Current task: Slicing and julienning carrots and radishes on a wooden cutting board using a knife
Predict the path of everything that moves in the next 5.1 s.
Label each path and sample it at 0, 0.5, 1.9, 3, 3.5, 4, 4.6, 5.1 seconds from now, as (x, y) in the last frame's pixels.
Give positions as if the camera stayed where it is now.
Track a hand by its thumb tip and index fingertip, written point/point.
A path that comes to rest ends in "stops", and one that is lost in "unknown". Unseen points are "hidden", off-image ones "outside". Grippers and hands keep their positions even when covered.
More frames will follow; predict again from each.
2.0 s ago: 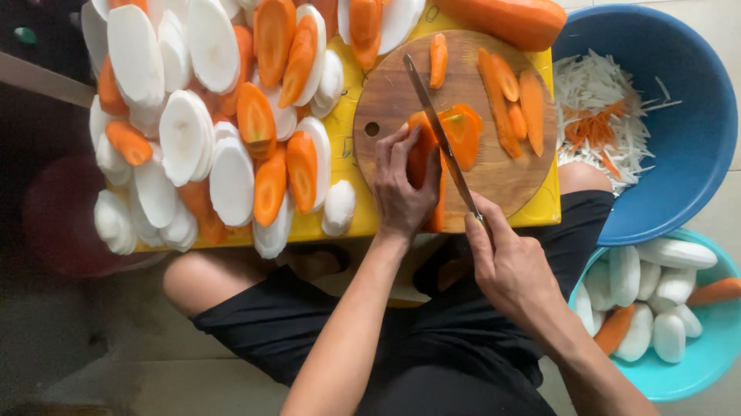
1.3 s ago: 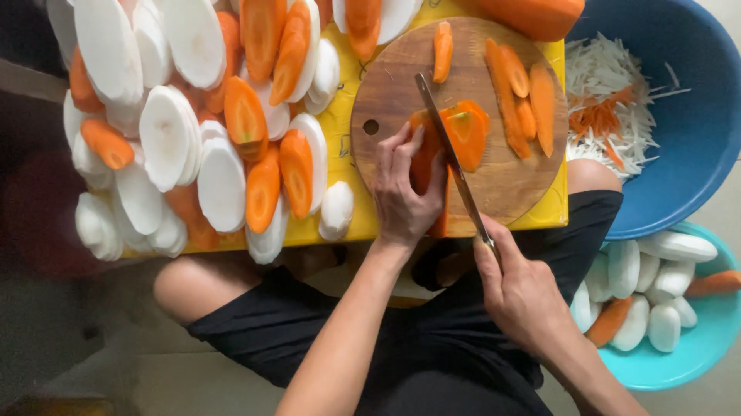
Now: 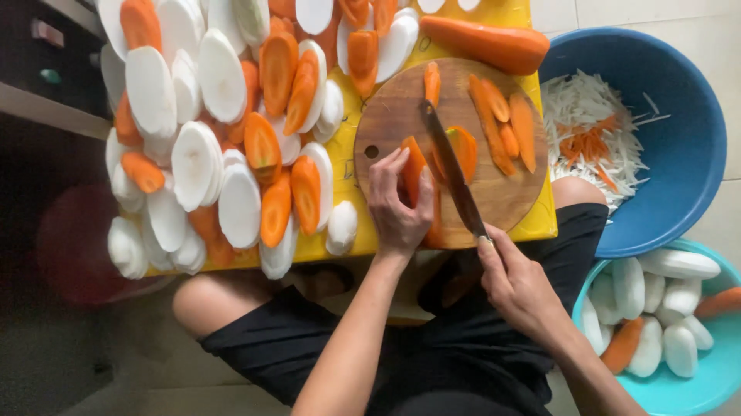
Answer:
kitchen cleaver with wooden handle: (461, 194) (510, 226) (488, 219) (481, 209) (482, 203) (480, 202) (461, 208) (454, 205)
large cut carrot piece: (418, 185) (408, 198) (408, 198) (408, 198) (408, 198) (408, 198) (412, 198) (426, 179)
stack of small oval carrot slices: (460, 154) (458, 158) (446, 138) (351, 84) (135, 117) (151, 93) (145, 96) (145, 96)
left hand: (424, 170)/(409, 152) (456, 171)/(448, 149) (464, 133)/(445, 110) (364, 86)/(327, 52) (131, 99)/(101, 88) (147, 78)/(132, 76) (428, 206)/(390, 163) (439, 185)/(421, 156)
right hand: (484, 246)/(474, 225) (529, 268)/(510, 274) (503, 264)/(495, 278) (502, 255)/(488, 265) (504, 240)/(495, 257) (500, 241)/(488, 252) (481, 258)/(468, 238) (472, 254)/(461, 235)

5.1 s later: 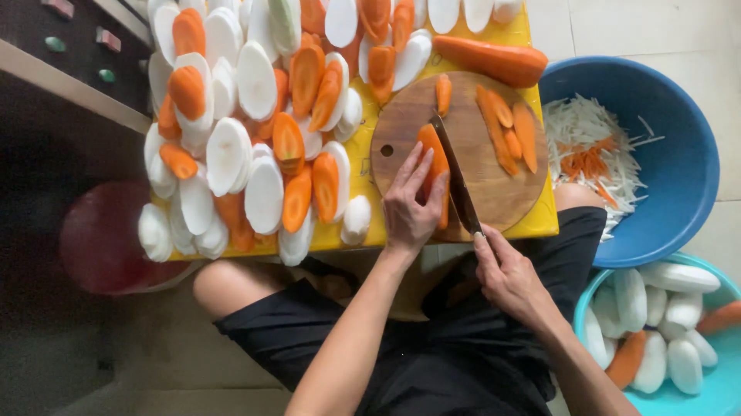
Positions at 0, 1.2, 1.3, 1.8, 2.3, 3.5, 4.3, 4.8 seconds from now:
kitchen cleaver with wooden handle: (461, 196) (454, 173) (457, 184) (448, 158) (462, 200) (457, 177) (446, 160) (460, 197)
large cut carrot piece: (437, 168) (433, 164) (432, 164) (430, 153) stops
left hand: (447, 175)/(432, 149) (439, 161)/(438, 142) (439, 160)/(437, 141) (439, 160)/(433, 138) (439, 162)/(435, 141) (437, 164)/(436, 145) stops
right hand: (477, 241)/(467, 226) (465, 219)/(463, 195) (470, 235)/(469, 208) (459, 204)/(459, 185) (476, 254)/(478, 228) (472, 224)/(469, 201) (460, 205)/(461, 189) (478, 249)/(475, 229)

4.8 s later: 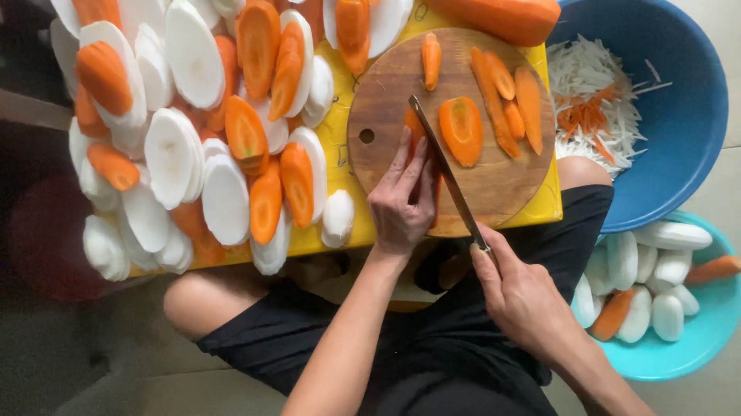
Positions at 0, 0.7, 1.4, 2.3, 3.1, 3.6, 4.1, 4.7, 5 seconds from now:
kitchen cleaver with wooden handle: (456, 194) (462, 173) (452, 177) (437, 149) (438, 171) (502, 174) (502, 196) (496, 225) (498, 240)
large cut carrot piece: (420, 150) (423, 156) (425, 158) (421, 153) (417, 156) (414, 176) (404, 181) stops
stack of wide oval carrot slices: (461, 131) (461, 131) (461, 131) (461, 131) (461, 131) (461, 131) (451, 152) (453, 140) (458, 130)
left hand: (430, 165)/(424, 141) (431, 167)/(428, 146) (430, 167)/(428, 146) (431, 169)/(424, 145) (427, 168)/(425, 147) (400, 177)/(397, 151) (477, 170)/(446, 134) (479, 149)/(452, 115) (477, 146)/(467, 111)
right hand: (478, 258)/(473, 229) (479, 226)/(471, 201) (471, 231)/(465, 202) (453, 203)/(450, 179) (453, 219)/(444, 196) (516, 234)/(505, 215) (525, 249)/(512, 230) (509, 255)/(483, 231) (506, 254)/(485, 264)

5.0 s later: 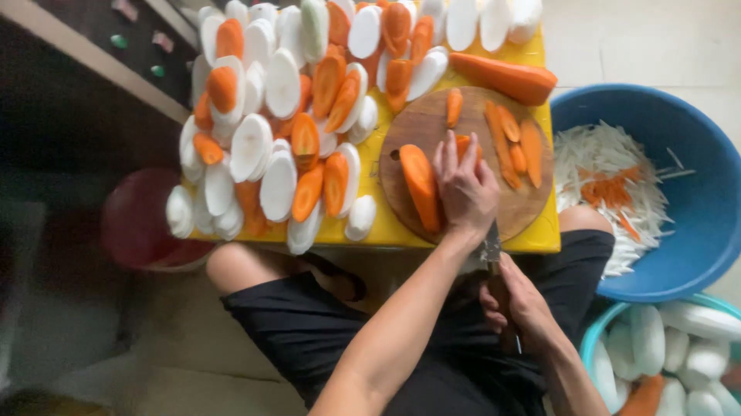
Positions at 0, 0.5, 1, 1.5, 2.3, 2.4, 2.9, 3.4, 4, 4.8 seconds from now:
kitchen cleaver with wooden handle: (491, 245) (493, 211) (495, 194) (483, 194) (475, 200) (471, 209) (466, 209) (467, 175) (459, 172) (462, 188)
large cut carrot piece: (420, 186) (420, 186) (420, 186) (420, 186) (450, 172) (449, 170) (445, 164) (445, 164) stops
stack of wide oval carrot slices: (465, 151) (456, 134) (330, 138) (256, 128) (242, 144) stops
left hand: (479, 164)/(473, 135) (471, 131)/(454, 103) (315, 110)/(311, 89) (267, 126)/(240, 103) (453, 187)/(446, 159) (454, 192)/(447, 161) (458, 167)/(441, 145) (450, 168)/(440, 150) stops
right hand: (496, 258)/(479, 267) (512, 252)/(496, 270) (514, 238)/(505, 287) (501, 239)/(496, 276) (483, 247)/(479, 234) (480, 252)/(474, 241) (477, 248)/(472, 232) (477, 222)/(474, 203) (471, 219)/(469, 199) (472, 232)/(469, 215)

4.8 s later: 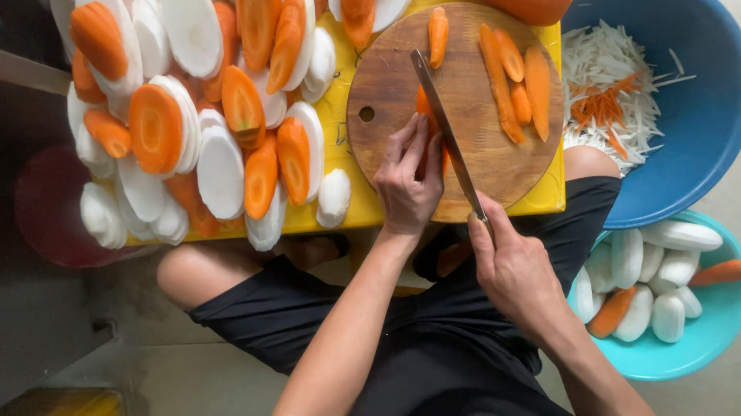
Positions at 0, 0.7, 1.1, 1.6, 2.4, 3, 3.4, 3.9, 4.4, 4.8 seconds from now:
kitchen cleaver with wooden handle: (457, 164) (466, 183) (465, 170) (466, 166) (460, 182) (458, 162) (465, 185) (454, 156) (452, 157) (470, 171)
large cut carrot piece: (430, 127) (429, 133) (432, 118) (431, 107) (433, 147) (432, 146) (431, 143) (429, 142) (429, 145) (440, 129)
left hand: (439, 137)/(427, 116) (442, 146)/(426, 119) (439, 146)/(426, 119) (440, 145)/(430, 121) (440, 174)/(426, 137) (441, 174)/(425, 141) (440, 174)/(426, 140) (438, 172)/(426, 139) (440, 173)/(427, 141) (438, 176)/(437, 147)
right hand: (473, 222)/(466, 196) (479, 242)/(474, 210) (477, 235)/(478, 201) (476, 226)/(477, 192) (473, 234)/(468, 206) (472, 221)/(470, 192) (482, 246)/(477, 215) (469, 214)/(463, 188) (470, 216)/(462, 189) (479, 237)/(480, 202)

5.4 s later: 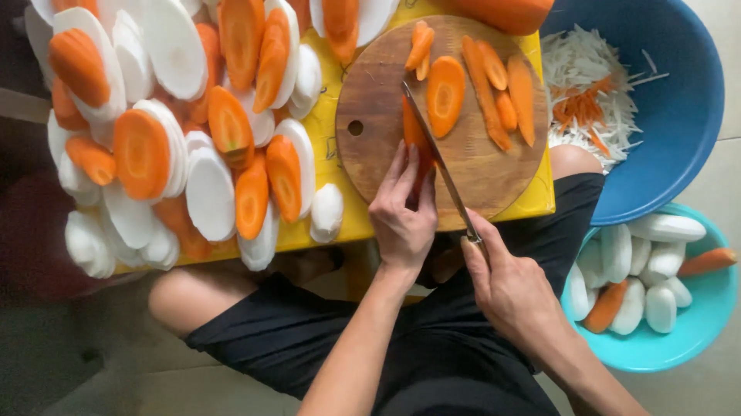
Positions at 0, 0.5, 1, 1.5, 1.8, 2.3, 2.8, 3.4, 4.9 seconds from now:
kitchen cleaver with wooden handle: (450, 185) (447, 184) (440, 185) (443, 195) (436, 187) (433, 183) (457, 188) (455, 180) (445, 166)
large cut carrot piece: (416, 144) (420, 141) (415, 144) (412, 151) (411, 148) (406, 144) (427, 140) (427, 126) (424, 141)
left hand: (427, 172)/(415, 146) (429, 177)/(425, 145) (418, 172)/(407, 149) (423, 173)/(407, 144) (419, 177)/(410, 145) (420, 176)/(413, 144) (428, 138)/(414, 121) (435, 137)/(426, 125) (433, 134)/(423, 121)
right hand: (467, 252)/(469, 211) (462, 245)/(465, 202) (458, 248)/(457, 205) (455, 260)/(458, 213) (447, 254)/(453, 206) (446, 246)/(452, 199) (470, 253)/(471, 213) (464, 244)/(466, 205) (457, 219)/(451, 192)

